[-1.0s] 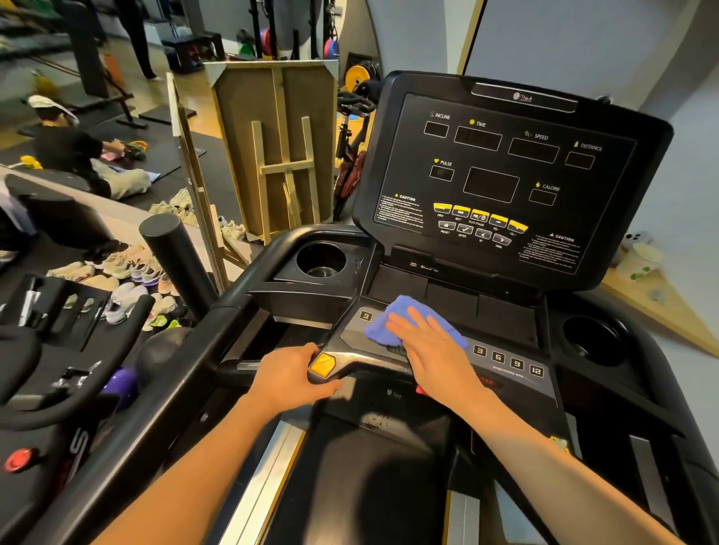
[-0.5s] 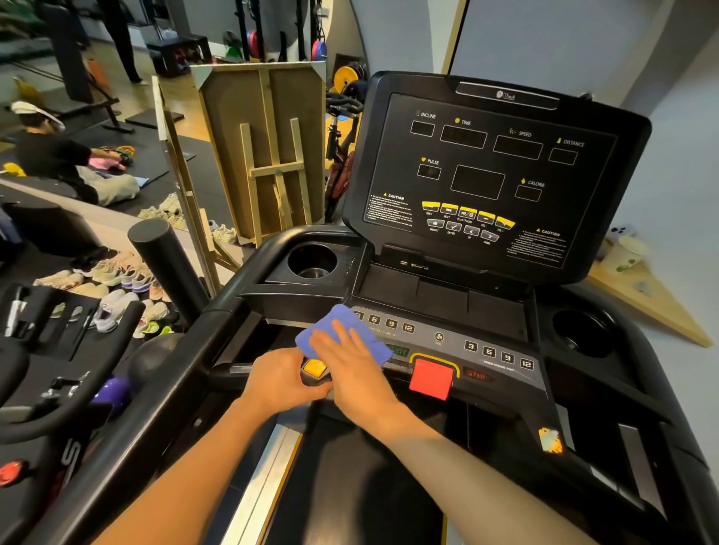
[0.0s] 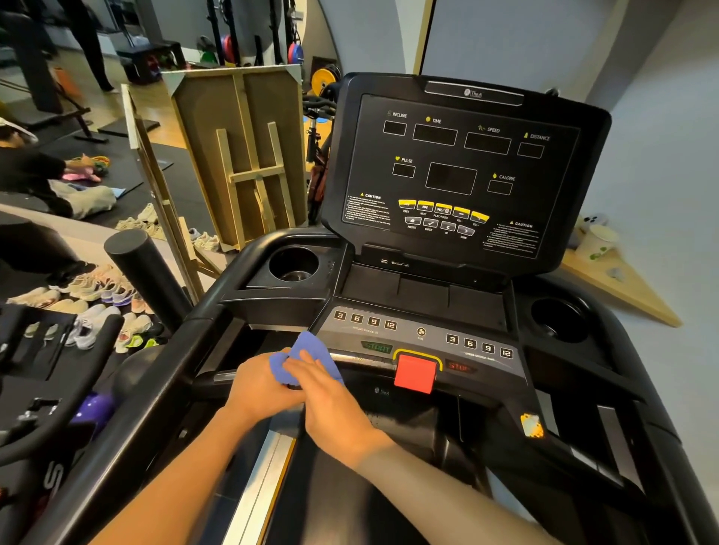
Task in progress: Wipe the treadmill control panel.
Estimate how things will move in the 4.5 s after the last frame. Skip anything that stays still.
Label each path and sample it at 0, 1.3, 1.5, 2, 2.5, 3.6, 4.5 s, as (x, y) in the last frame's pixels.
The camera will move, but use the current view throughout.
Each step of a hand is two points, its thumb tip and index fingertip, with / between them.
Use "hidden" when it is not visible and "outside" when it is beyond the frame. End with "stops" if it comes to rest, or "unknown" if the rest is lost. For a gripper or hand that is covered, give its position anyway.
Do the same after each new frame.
blue towel: (304, 361) (420, 361) (449, 369) (542, 401) (526, 352) (351, 333) (334, 351)
left hand: (314, 382)/(300, 382) (319, 384)/(302, 366) (319, 384)/(301, 366) (318, 383)/(299, 364) (318, 382)/(299, 361) (321, 383)/(302, 369) (316, 397)/(304, 343)
right hand: (332, 379)/(329, 372) (456, 398)/(415, 369) (491, 414)/(445, 379) (566, 441)/(535, 394) (507, 373)/(525, 337) (330, 367)/(329, 320) (355, 359)/(346, 345)

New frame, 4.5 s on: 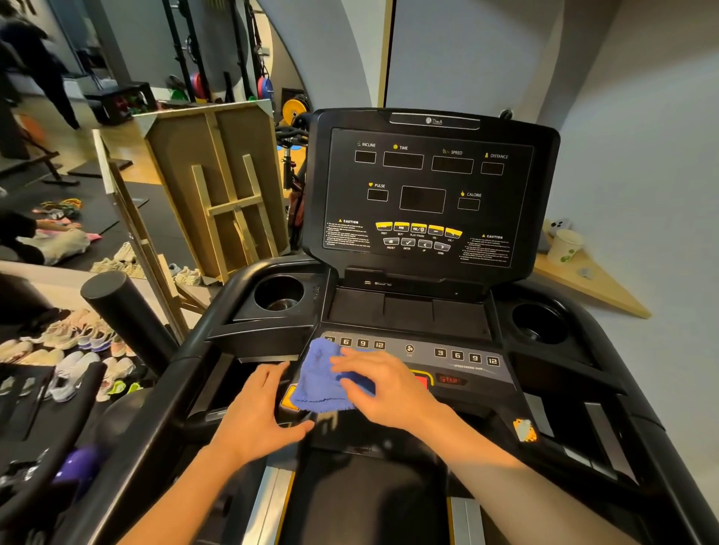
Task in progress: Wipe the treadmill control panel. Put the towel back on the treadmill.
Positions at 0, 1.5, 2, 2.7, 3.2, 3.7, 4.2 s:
blue towel: (326, 378) (351, 348) (381, 273) (427, 296) (418, 315) (414, 316) (408, 312)
left hand: (312, 426)/(296, 373) (320, 343)/(327, 335) (353, 248)/(356, 248) (401, 292)/(403, 287) (398, 298)/(389, 299) (394, 309)/(392, 299) (389, 300)/(389, 290)
right hand: (348, 383)/(337, 370) (383, 345)/(373, 343) (422, 258)/(414, 255) (454, 299)/(444, 294) (445, 308)/(442, 302) (437, 308)/(431, 306) (428, 306)/(420, 295)

